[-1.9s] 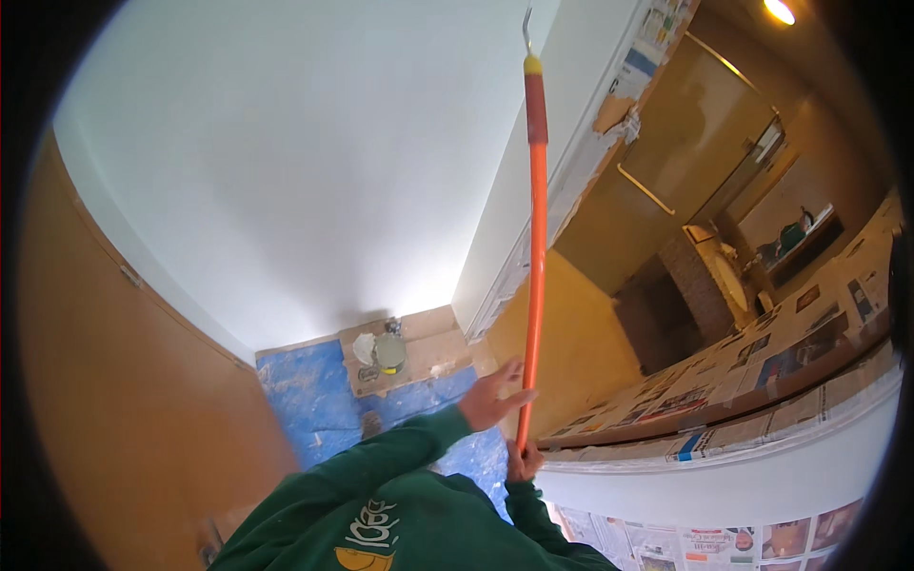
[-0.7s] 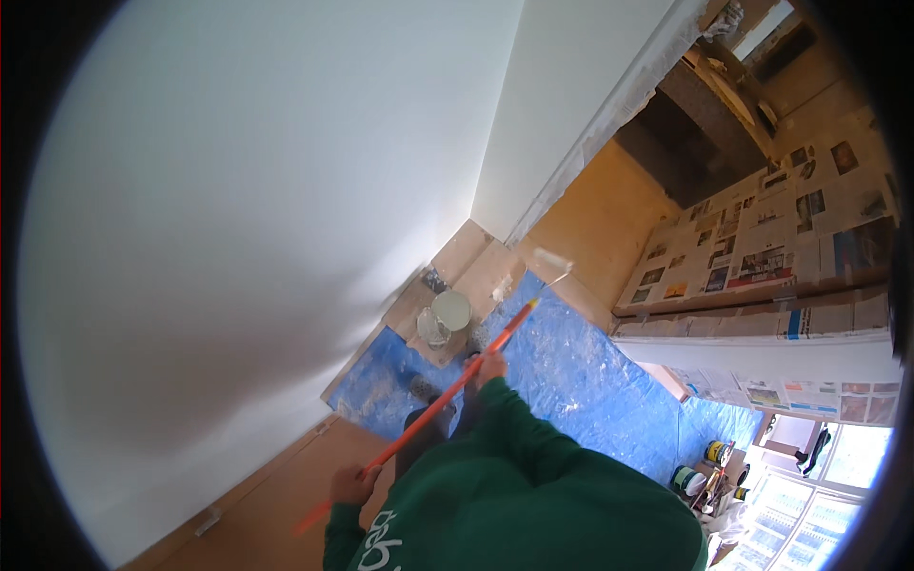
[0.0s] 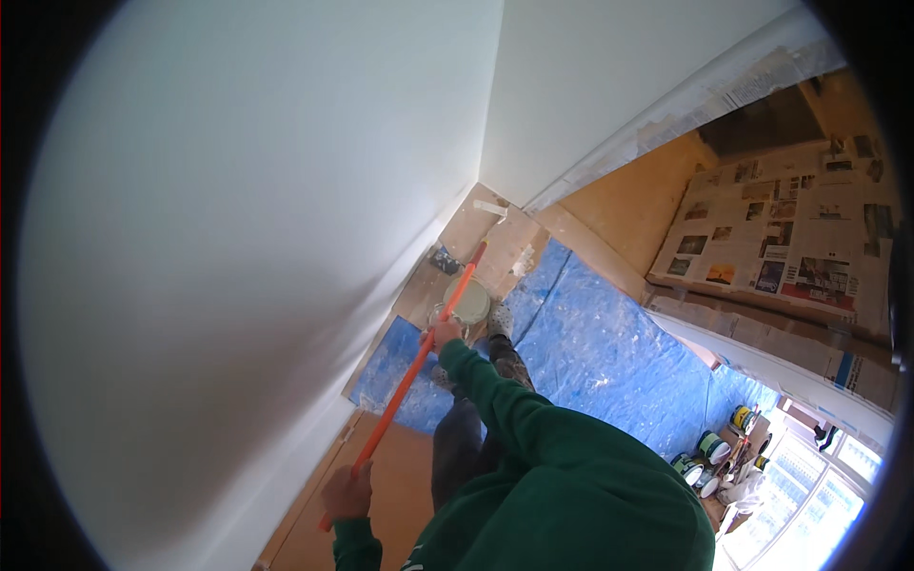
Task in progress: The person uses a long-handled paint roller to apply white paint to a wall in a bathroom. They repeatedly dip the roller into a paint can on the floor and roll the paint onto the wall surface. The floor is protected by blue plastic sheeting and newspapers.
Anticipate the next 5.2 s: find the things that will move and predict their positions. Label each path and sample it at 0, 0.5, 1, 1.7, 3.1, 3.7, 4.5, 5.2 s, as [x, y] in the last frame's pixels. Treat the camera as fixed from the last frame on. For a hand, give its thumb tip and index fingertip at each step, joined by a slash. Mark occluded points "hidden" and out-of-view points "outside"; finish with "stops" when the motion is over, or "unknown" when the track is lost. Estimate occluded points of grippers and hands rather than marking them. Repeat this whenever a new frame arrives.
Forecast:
paint roller with long orange pole: [437, 328] [434, 288] [429, 282] [394, 329] [389, 239] [588, 415] [638, 429] [599, 378]
left hand: [368, 465]/[355, 480] [387, 362]/[371, 377] [364, 382]/[348, 395] [297, 481]/[284, 485] [342, 464]/[336, 457] [652, 489]/[638, 458] [567, 373]/[578, 385] [516, 446]/[509, 438]
right hand: [435, 320]/[437, 317] [439, 273]/[439, 276] [428, 277]/[429, 276] [372, 339]/[377, 331] [329, 485]/[332, 448] [672, 444]/[674, 432] [715, 473]/[709, 479] [702, 436]/[704, 426]

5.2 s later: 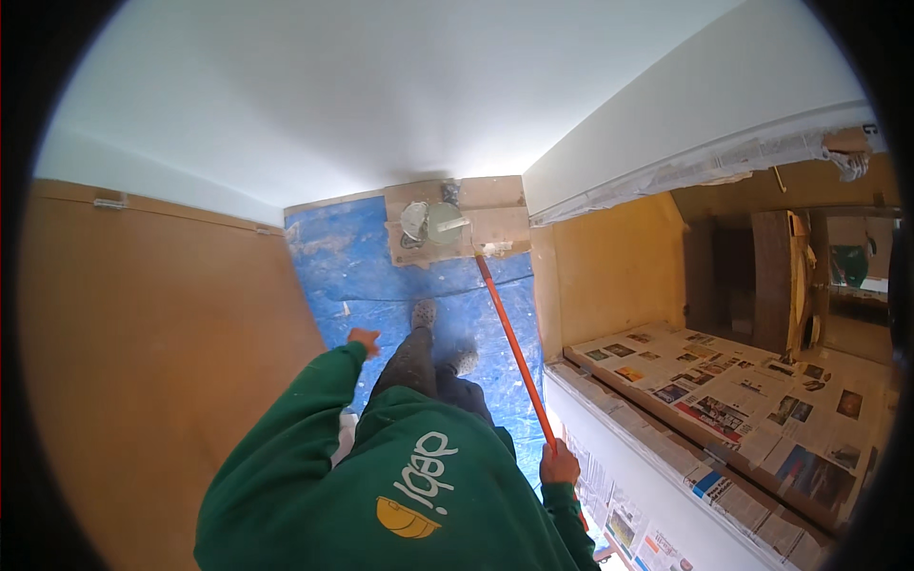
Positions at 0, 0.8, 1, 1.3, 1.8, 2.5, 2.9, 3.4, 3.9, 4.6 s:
paint roller with long orange pole: [504, 321] [486, 258] [484, 258] [487, 256] [482, 254] [491, 276] [499, 321] [519, 357] [598, 332] [703, 232]
left hand: [378, 347]/[378, 336] [342, 379]/[343, 384] [345, 370]/[347, 376] [347, 358]/[349, 364] [348, 365]/[350, 371] [346, 353]/[348, 359] [361, 380]/[362, 386] [424, 401]/[416, 401] [604, 407]/[594, 397] [686, 286]/[677, 279]
right hand: [548, 446]/[553, 442] [527, 303]/[531, 301] [518, 297]/[521, 298] [522, 291]/[523, 293] [516, 293]/[516, 292] [532, 337]/[532, 327] [538, 401]/[542, 392] [551, 452]/[546, 449] [583, 481]/[587, 466] [581, 464]/[579, 446]

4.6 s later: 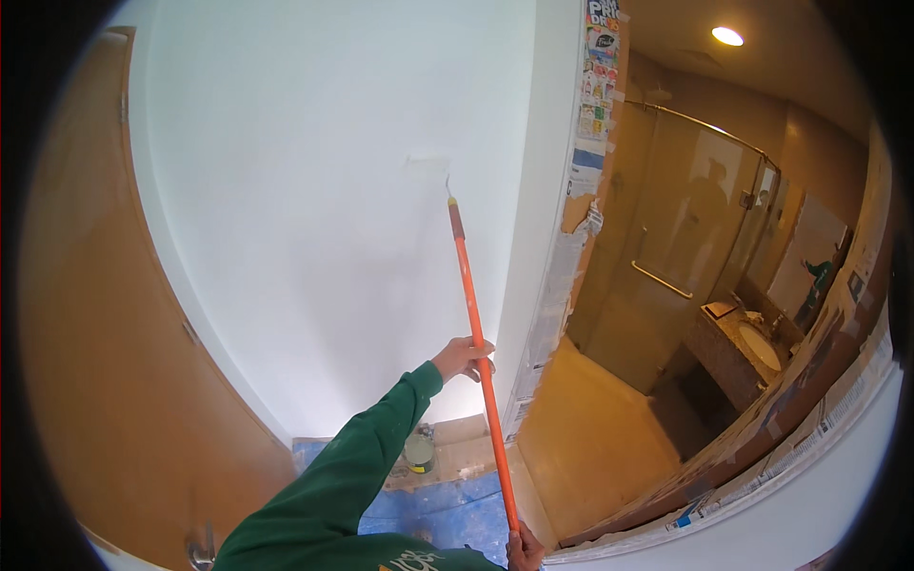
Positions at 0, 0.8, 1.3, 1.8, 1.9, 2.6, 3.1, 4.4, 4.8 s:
paint roller with long orange pole: [474, 317] [480, 129] [471, 19] outside [476, 29] [478, 275] [470, 346] [457, 1] [455, 3]
left hand: [488, 348]/[492, 354] [363, 519]/[361, 515] [364, 515]/[362, 510] [370, 519]/[367, 512] [372, 523]/[369, 515] [456, 437]/[459, 440] [491, 452]/[494, 456] [353, 514]/[352, 512] [352, 508]/[352, 508]
right hand: [517, 534]/[515, 525] [516, 368]/[522, 351] [501, 193]/[506, 188] [498, 144]/[501, 146] [504, 204]/[505, 200] [504, 493]/[509, 480] [504, 541]/[509, 529] [473, 148]/[478, 142] [469, 160]/[474, 155]

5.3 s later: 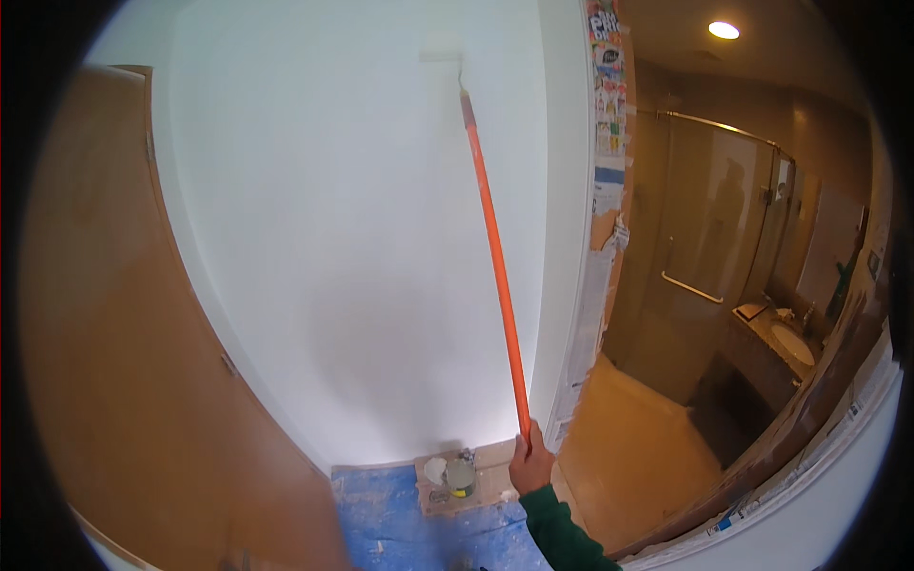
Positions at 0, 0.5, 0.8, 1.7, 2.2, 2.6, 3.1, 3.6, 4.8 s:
paint roller with long orange pole: [491, 226] [502, 346] [505, 377] [515, 86] [520, 25] [538, 171] [544, 345] [543, 375] [550, 46]
left hand: [372, 556]/[380, 562] [372, 570]/outside outside [386, 544]/[384, 544] [389, 539]/[386, 538] [386, 552]/[383, 550] outside outside [396, 532]/[395, 534]
right hand: [524, 438]/[533, 420] [535, 538]/[542, 525] [536, 556]/[541, 544] [548, 257]/[551, 248] [564, 166]/[566, 167] [573, 360]/[577, 349] [576, 524]/[583, 511] [577, 547]/[579, 538] [594, 185]/[594, 179]

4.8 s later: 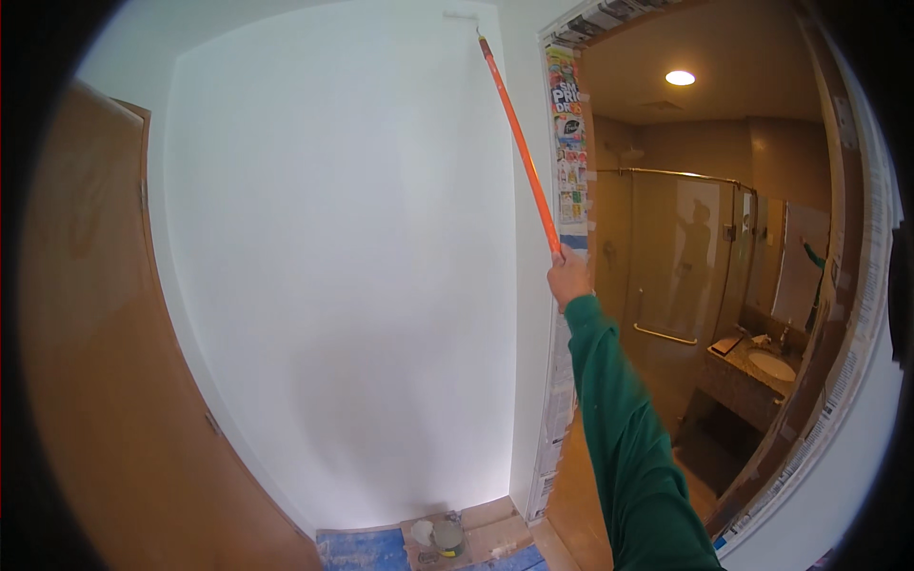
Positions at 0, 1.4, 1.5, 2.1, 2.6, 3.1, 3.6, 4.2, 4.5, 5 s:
paint roller with long orange pole: [514, 126] [521, 104] [522, 106] [533, 298] [540, 435] [509, 425] [484, 290] [478, 127] [475, 100] [500, 271]
left hand: outside outside outside [438, 569]/outside [569, 491]/[568, 493] [540, 491]/[542, 494] [463, 527]/[465, 524] outside outside [433, 555]/[432, 559]
right hand: [557, 254]/[558, 248] [563, 218]/[562, 216] [568, 227]/[568, 227] [596, 482]/[599, 469] outside outside [537, 482]/[536, 467] [527, 261]/[523, 255] [520, 215]/[518, 209] [546, 455]/[546, 443]

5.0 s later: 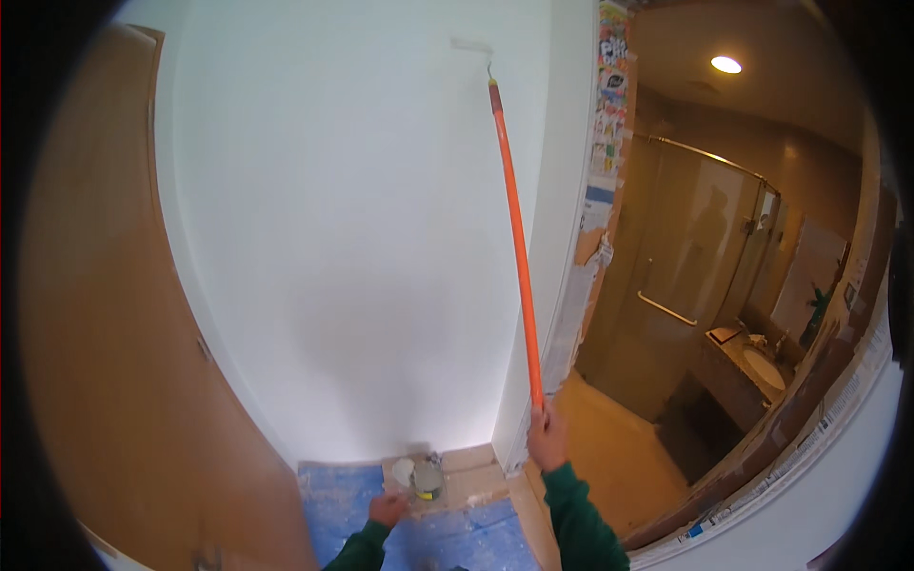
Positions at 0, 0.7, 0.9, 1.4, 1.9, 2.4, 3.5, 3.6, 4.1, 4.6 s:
paint roller with long orange pole: [514, 207] [476, 385] [470, 372] [464, 367] [486, 264] [478, 107] [468, 204] [473, 219] [468, 345] [494, 381]
left hand: [405, 499]/[403, 503] [504, 466]/[505, 470] [487, 450]/[489, 457] [479, 445]/[482, 455] [467, 405]/[471, 408] [364, 516]/[362, 514] [418, 442]/[419, 441] [429, 432]/[429, 429] [482, 419]/[485, 422] [509, 456]/[507, 468]
right hand: [536, 408]/[537, 395] outside/[527, 564] [506, 566]/[510, 551] [495, 561]/[503, 547] [501, 474]/[510, 457] [486, 296]/[495, 282] [492, 421]/[500, 403] [493, 438]/[503, 419] [500, 550]/[508, 536] outside/[527, 567]

